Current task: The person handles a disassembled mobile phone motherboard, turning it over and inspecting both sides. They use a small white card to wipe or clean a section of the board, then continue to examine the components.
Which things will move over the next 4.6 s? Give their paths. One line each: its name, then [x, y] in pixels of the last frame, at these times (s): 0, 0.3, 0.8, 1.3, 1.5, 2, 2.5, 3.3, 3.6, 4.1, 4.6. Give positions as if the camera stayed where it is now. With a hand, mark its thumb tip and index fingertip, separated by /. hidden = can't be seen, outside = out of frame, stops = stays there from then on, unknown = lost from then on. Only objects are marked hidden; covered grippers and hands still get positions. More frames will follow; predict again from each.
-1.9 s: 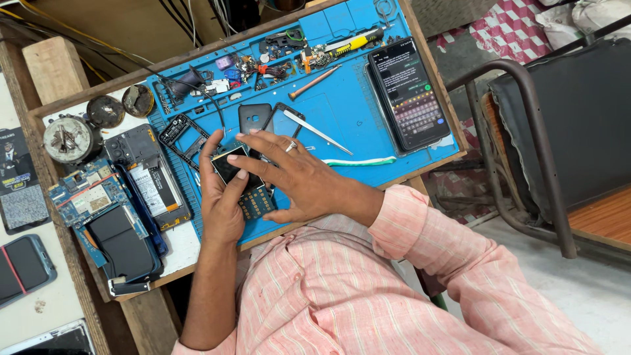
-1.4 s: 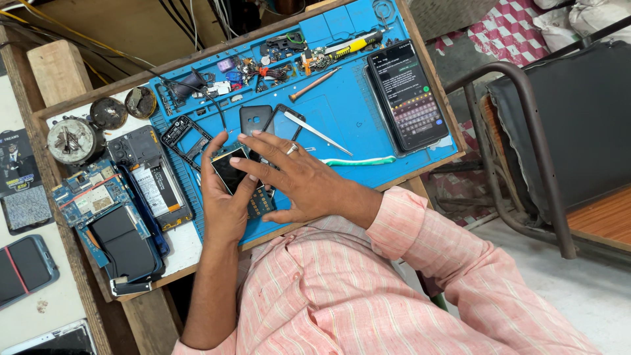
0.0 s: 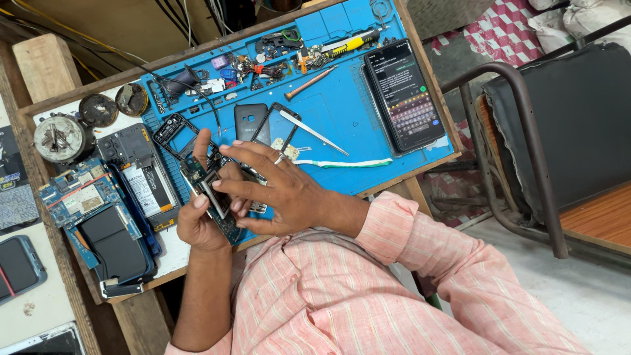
green phone motherboard: [211, 200] [214, 201] [226, 203] [227, 201] [227, 201] [230, 198] [222, 193] [222, 195] [227, 200] [231, 201] [245, 186]
Samsung battery: [218, 195] [223, 196] [236, 201] [239, 207] [239, 207] [246, 204] [236, 208] [233, 211] [237, 214] [240, 215] [256, 201]
left hand: [200, 199]/[208, 132] [202, 202]/[213, 133] [220, 205]/[226, 137] [220, 203]/[221, 135] [223, 203]/[225, 136] [230, 197]/[236, 147] [220, 195]/[226, 150] [220, 199]/[234, 153] [226, 202]/[240, 151] [229, 203]/[243, 151] [243, 190]/[253, 144]
right hand: [240, 220]/[219, 184] [240, 219]/[221, 187] [244, 218]/[234, 186] [251, 229]/[237, 196] [248, 229]/[238, 194] [257, 224]/[244, 188] [247, 229]/[234, 196] [241, 232]/[229, 199] [245, 232]/[234, 191] [248, 232]/[236, 191] [259, 221]/[251, 175]

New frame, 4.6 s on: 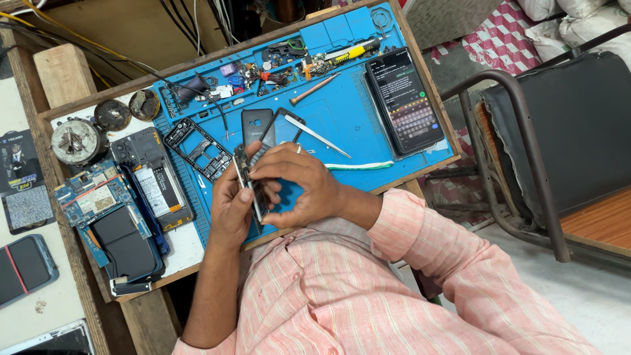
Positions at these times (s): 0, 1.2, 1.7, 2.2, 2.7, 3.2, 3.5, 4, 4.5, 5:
green phone motherboard: [249, 186] [255, 181] [249, 179] [244, 175] stops
Samsung battery: [260, 200] [264, 192] [261, 191] [259, 183] [257, 188] [258, 182] stops
small LCD screen with white back: [240, 174] [247, 167] [236, 166] [226, 163] stops
left hand: [248, 190]/[257, 147] [254, 189]/[260, 150] [246, 179]/[258, 151] [238, 176]/[250, 150] stops
right hand: [263, 220]/[255, 175] [268, 213]/[263, 168] [267, 211]/[256, 167] [267, 203]/[252, 171] [267, 205]/[253, 176] [271, 200]/[253, 173] [270, 202]/[254, 174] [271, 201]/[253, 174] [276, 198]/[253, 173] [275, 196]/[253, 173]

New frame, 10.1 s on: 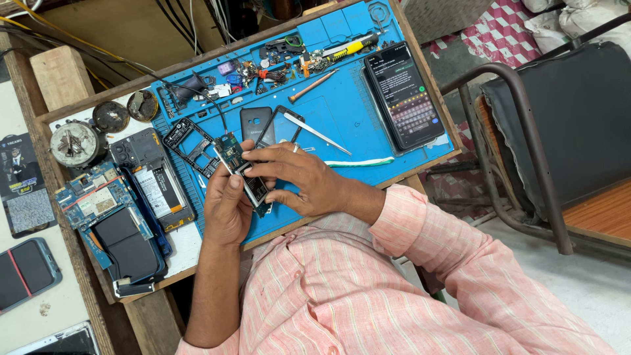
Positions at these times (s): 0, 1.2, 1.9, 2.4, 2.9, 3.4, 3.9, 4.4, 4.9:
green phone motherboard: [243, 175] [241, 175] [238, 173] [237, 174] [229, 171] [238, 170] [224, 177] stops
Samsung battery: [253, 185] [252, 186] [250, 176] [253, 178] [250, 175] [252, 170] [258, 162] [257, 163] [246, 182]
small LCD screen with white back: [222, 162] [221, 162] [215, 160] [220, 163] [216, 168] [221, 164] [199, 186] [194, 186] [209, 194]
left hand: [236, 174]/[248, 147] [234, 175]/[248, 147] [226, 172]/[240, 145] [237, 174]/[238, 145] [241, 173]/[222, 141] [250, 179]/[221, 141] [215, 190]/[212, 141] [213, 191]/[210, 140] [230, 199]/[216, 146]
right hand: [265, 201]/[252, 171] [263, 202]/[250, 168] [267, 193]/[251, 170] [262, 202]/[251, 166] [265, 197]/[252, 165] [270, 190]/[256, 162] [274, 180]/[262, 153] [273, 186]/[263, 159] [261, 209]/[254, 180]

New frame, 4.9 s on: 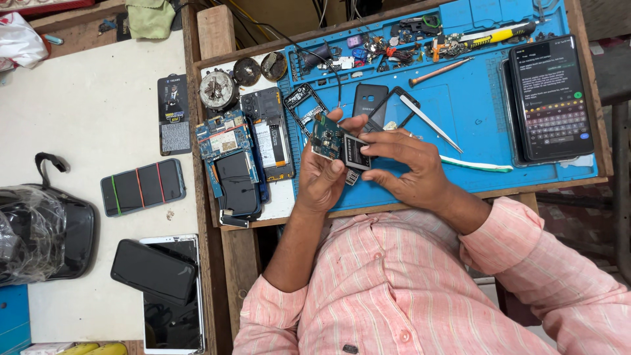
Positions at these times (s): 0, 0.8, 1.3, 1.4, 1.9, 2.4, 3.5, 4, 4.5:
green phone motherboard: [335, 143] [340, 144] [307, 143] [304, 139] [360, 138] [376, 138] [411, 155] [399, 161] [398, 161]
Samsung battery: [357, 152] [357, 151] [449, 85] [452, 86] [450, 98] stops
small LCD screen with white back: [322, 155] [329, 155] [295, 129] [295, 124] [353, 122] [372, 123] hidden hidden [417, 155]
left hand: [341, 163]/[338, 113] [346, 164]/[340, 114] [305, 145]/[309, 113] [310, 143]/[308, 116] [360, 155]/[335, 111] [368, 156]/[352, 116] [386, 168]/[375, 138] [378, 162]/[372, 150] [383, 166]/[377, 150]
right hand: [363, 182]/[365, 152] [363, 182]/[365, 151] [448, 109]/[459, 90] [452, 110]/[462, 93] [423, 122]/[432, 99] [396, 161]/[397, 124] [451, 150]/[407, 142] [424, 169]/[395, 150] [411, 187]/[400, 151]

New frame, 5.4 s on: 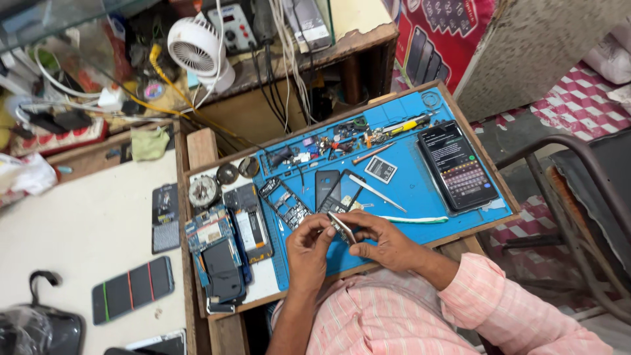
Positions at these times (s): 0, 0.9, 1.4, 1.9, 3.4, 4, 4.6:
green phone motherboard: [337, 229] [337, 234] [332, 232] [331, 231] [318, 247] stops
small LCD screen with white back: [342, 227] [348, 217] [350, 211] [354, 208] [356, 233] [357, 229] [355, 238]
left hand: [333, 230]/[331, 225] [325, 231]/[333, 225] [319, 223]/[326, 216] [322, 222]/[325, 211] [337, 241]/[323, 228] [335, 240]/[325, 225] [340, 241]/[329, 227]
right hand: [351, 252]/[336, 218] [356, 237]/[344, 212] [357, 223]/[348, 224] [359, 219]/[350, 217] [346, 248]/[343, 233] [347, 245]/[347, 233] [345, 245]/[349, 231]

